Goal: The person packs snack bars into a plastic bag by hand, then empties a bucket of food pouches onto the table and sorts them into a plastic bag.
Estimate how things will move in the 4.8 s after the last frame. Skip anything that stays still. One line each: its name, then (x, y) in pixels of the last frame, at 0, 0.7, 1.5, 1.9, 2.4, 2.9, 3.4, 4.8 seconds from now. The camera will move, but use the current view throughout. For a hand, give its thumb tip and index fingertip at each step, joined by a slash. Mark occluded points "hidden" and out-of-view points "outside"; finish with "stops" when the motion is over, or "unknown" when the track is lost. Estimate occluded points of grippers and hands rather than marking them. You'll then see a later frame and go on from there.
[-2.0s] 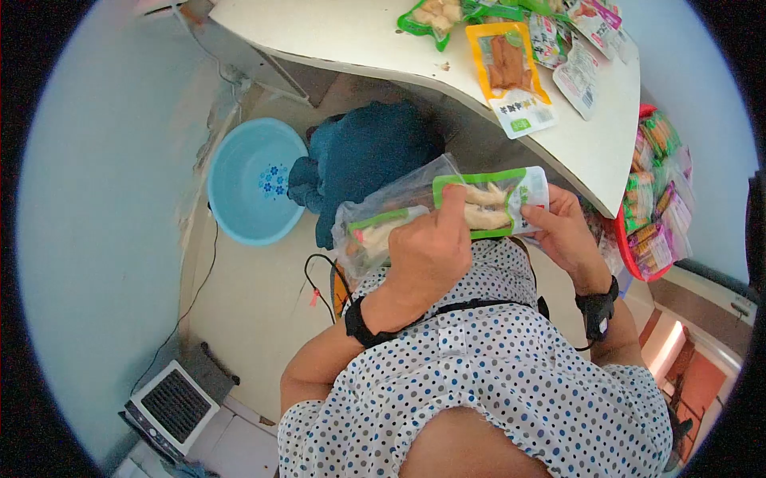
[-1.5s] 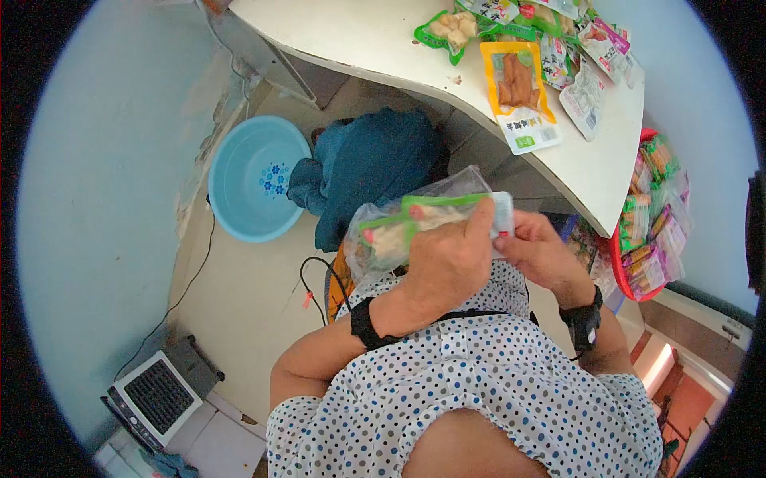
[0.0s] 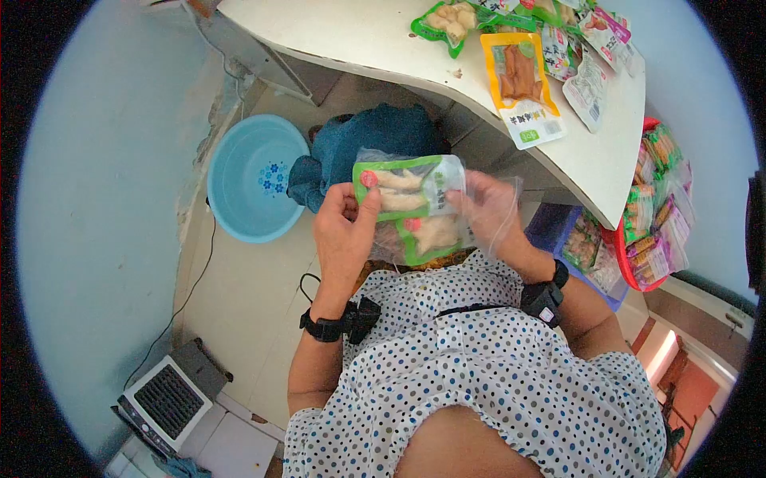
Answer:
clear zip bag: (433, 213) (421, 216) (412, 222) (415, 211) (412, 210) (412, 212) (418, 212) (429, 215)
green and white food pouch: (409, 186) (396, 196) (406, 200) (397, 197) (392, 197) (380, 212) (385, 222) (412, 192)
green and white food pouch: (437, 237) (428, 244) (407, 247) (431, 250) (387, 244) (386, 255) (387, 266) (422, 242)
left hand: (375, 191)/(365, 194) (354, 187)/(357, 190) (359, 187)/(367, 189) (420, 236)/(399, 224) (479, 249)/(472, 239) (492, 236)/(483, 239) (512, 245)/(500, 238) (396, 192)/(385, 169)
right hand: (449, 195)/(443, 183) (470, 235)/(466, 216) (441, 242)/(438, 238) (450, 232)/(445, 230) (453, 225)/(451, 219) (455, 239)/(450, 225) (458, 225)/(446, 207) (449, 193)/(449, 205)

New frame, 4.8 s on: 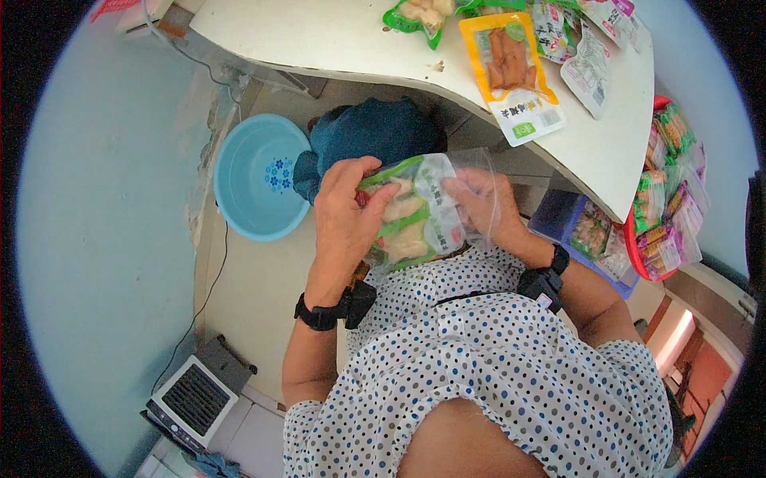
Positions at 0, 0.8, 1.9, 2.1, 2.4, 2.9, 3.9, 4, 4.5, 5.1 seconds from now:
clear zip bag: (425, 209) (421, 192) (412, 211) (412, 206) (369, 181) outside outside outside outside (246, 12)
green and white food pouch: (407, 188) (409, 173) (395, 195) (394, 194) (347, 157) outside outside outside outside outside
green and white food pouch: (419, 237) (439, 237) (422, 241) (424, 240) (371, 224) (254, 22) (253, 19) (254, 19) (246, 20) (235, 39)
green and white food pouch: hidden outside outside outside outside outside outside outside outside (467, 84)
left hand: (389, 190)/(377, 168) (441, 232)/(429, 169) (365, 227)/(359, 225) (359, 224)/(357, 229) (296, 190)/(288, 198) outside (329, 67)/(321, 58) (331, 65)/(325, 60) (322, 67)/(318, 62) (324, 71)/(318, 63)
right hand: (446, 185)/(447, 196) (465, 168)/(457, 193) (466, 205)/(467, 205) (464, 209)/(464, 206) (446, 186)/(447, 182) (357, 24)/(351, 37) outside outside outside (546, 109)/(556, 87)

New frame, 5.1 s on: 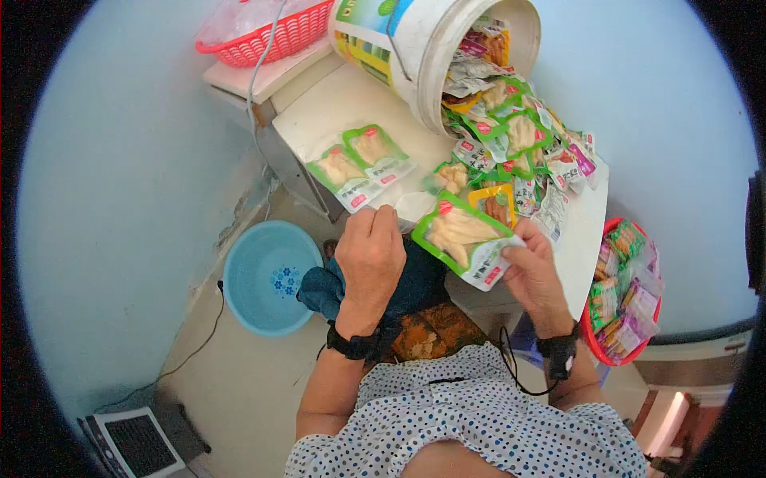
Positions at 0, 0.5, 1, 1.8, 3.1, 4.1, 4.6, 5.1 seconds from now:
clear zip bag: (369, 173) (346, 178) (329, 178) (363, 166) (387, 173) (376, 177) (370, 171) (370, 165)
green and white food pouch: (378, 153) (351, 152) (335, 149) (375, 147) (399, 148) (386, 153) (382, 149) (369, 130)
green and white food pouch: (343, 177) (327, 175) hidden hidden hidden hidden hidden hidden
green and white food pouch: (467, 239) (396, 205) (339, 179) (340, 174) (366, 175) (357, 179) (349, 173) (346, 169)
green and white food pouch: (523, 133) (523, 133) (523, 133) (523, 133) (553, 182) (462, 257) (429, 225) (389, 167)
left hand: (391, 217)/(390, 213) (391, 220)/(387, 214) (385, 218)/(381, 212) (376, 217)/(373, 210) (444, 231)/(432, 206) (399, 237)/(388, 214) (390, 214)/(390, 206) (390, 213)/(391, 204)
right hand: (507, 250)/(513, 238) (429, 224)/(425, 198) (370, 191)/(371, 164) (380, 210)/(371, 188) (569, 161)/(564, 156) (489, 267)/(476, 250) (451, 239)/(439, 218) (402, 183)/(397, 168)

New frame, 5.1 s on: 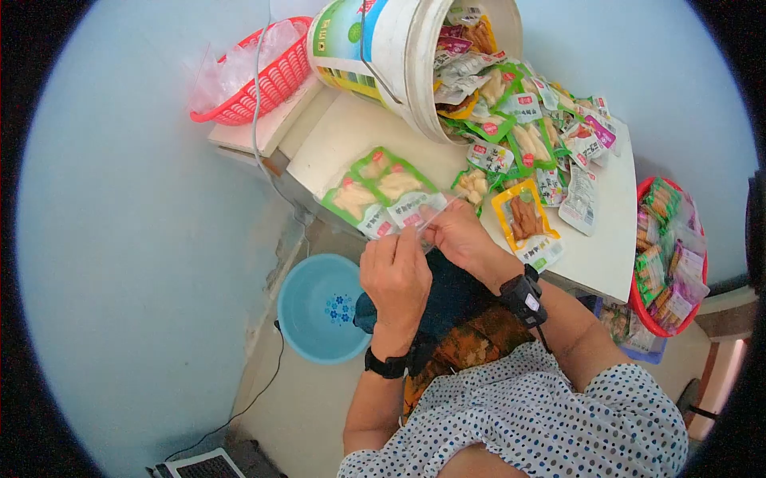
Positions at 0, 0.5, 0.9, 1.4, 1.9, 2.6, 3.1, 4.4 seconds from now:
clear zip bag: (383, 197) (375, 196) (376, 200) (378, 207) (376, 203) (427, 347) (445, 360) (462, 357)
green and white food pouch: (361, 207) (356, 205) (359, 208) (361, 209) (359, 211) (414, 371) hidden hidden
green and white food pouch: (403, 194) (390, 183) (383, 180) (383, 182) (384, 185) (468, 354) hidden hidden
left hand: (414, 238)/(412, 231) (415, 242)/(411, 232) (422, 245)/(417, 238) (394, 278)/(395, 255) (400, 258)/(402, 231) (349, 355)/(366, 342) (402, 379)/(375, 341) (444, 344)/(437, 345)
right hand: (421, 205)/(413, 190) (413, 197)/(410, 203) (402, 194)/(399, 196) (477, 198)/(467, 178) (457, 201)/(453, 198) (462, 306)/(461, 298) (479, 351)/(482, 343) (487, 372)/(474, 366)

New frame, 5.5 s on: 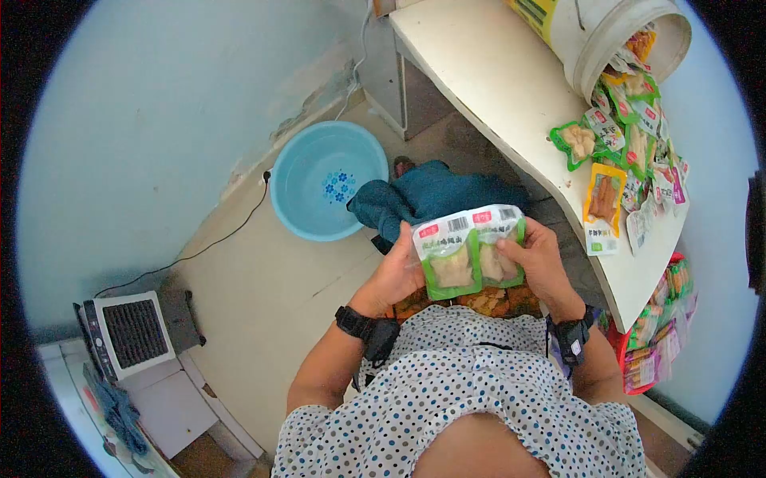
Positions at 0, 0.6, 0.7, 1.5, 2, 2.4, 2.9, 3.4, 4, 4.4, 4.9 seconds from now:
clear zip bag: (469, 251) (362, 249) (345, 261) (321, 279) (316, 279) (319, 278) (324, 199) (341, 189) stops
green and white food pouch: (448, 256) (342, 254) (332, 265) (312, 279) (306, 279) (309, 278) (319, 203) hidden hidden hidden hidden
green and white food pouch: (499, 246) (373, 235) (354, 251) (329, 266) (323, 264) (327, 264) (326, 180) hidden hidden hidden hidden
dark teal garment: (431, 195) (461, 215) (457, 208) (455, 219) (450, 210) (455, 215) (464, 225) stops
left hand: (403, 219)/(452, 228) (343, 253)/(350, 240) (332, 261)/(338, 252) (312, 274)/(315, 268) (305, 273)/(309, 268) (309, 269)/(314, 263) (315, 198)/(324, 197) (345, 238)/(348, 242) (398, 194)/(401, 192) (418, 38)/(419, 36) outside
right hand: (498, 243)/(495, 229) (397, 203)/(399, 179) (384, 221)/(386, 204) (399, 266)/(401, 265) (363, 255)/(373, 271) (388, 255)/(393, 240) (392, 268)/(393, 254) (468, 254)/(462, 232) (622, 162)/(619, 147) (606, 167)/(596, 159) (643, 159)/(636, 154)

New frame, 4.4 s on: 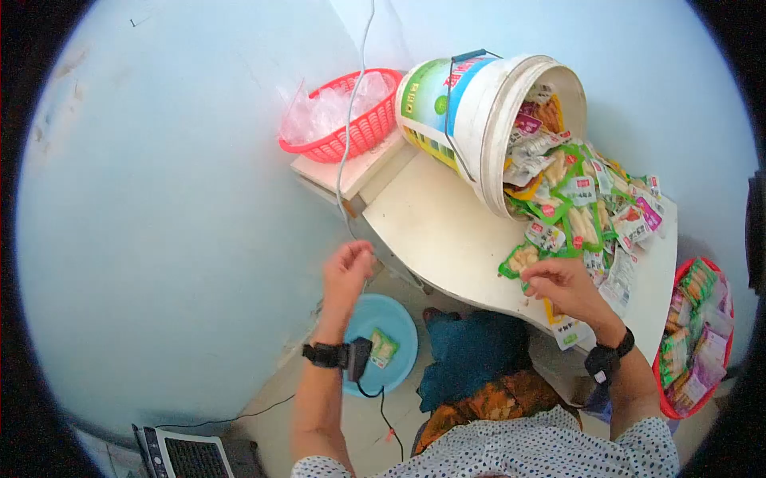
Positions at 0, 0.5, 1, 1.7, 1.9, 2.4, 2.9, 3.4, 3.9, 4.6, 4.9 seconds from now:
bunch of clear plastic bags: hidden (301, 102) (307, 108) (254, 85) (281, 108) (487, 278) (425, 257) hidden hidden hidden hidden
clear zip bag: hidden hidden hidden hidden hidden (506, 282) (596, 209) (618, 209) (611, 209) (601, 216) (599, 230)
left hand: (367, 252)/(369, 246) (314, 120)/(266, 111) (337, 125)/(305, 106) (248, 97)/(244, 90) (292, 117)/(284, 97) (492, 272)/(494, 253) (423, 249)/(424, 244) (420, 172)/(413, 166) (424, 171)/(416, 162) (441, 196)/(431, 178) (451, 201)/(433, 194)
right hand: (533, 281)/(525, 278) (568, 249)/(562, 248) (561, 236)/(555, 251) (558, 251)/(554, 250) (557, 247)/(551, 247) (522, 301)/(524, 252) (612, 219)/(600, 227) (633, 217)/(621, 219) (627, 218)/(614, 222) (626, 218)/(603, 221) (629, 225)/(599, 219)

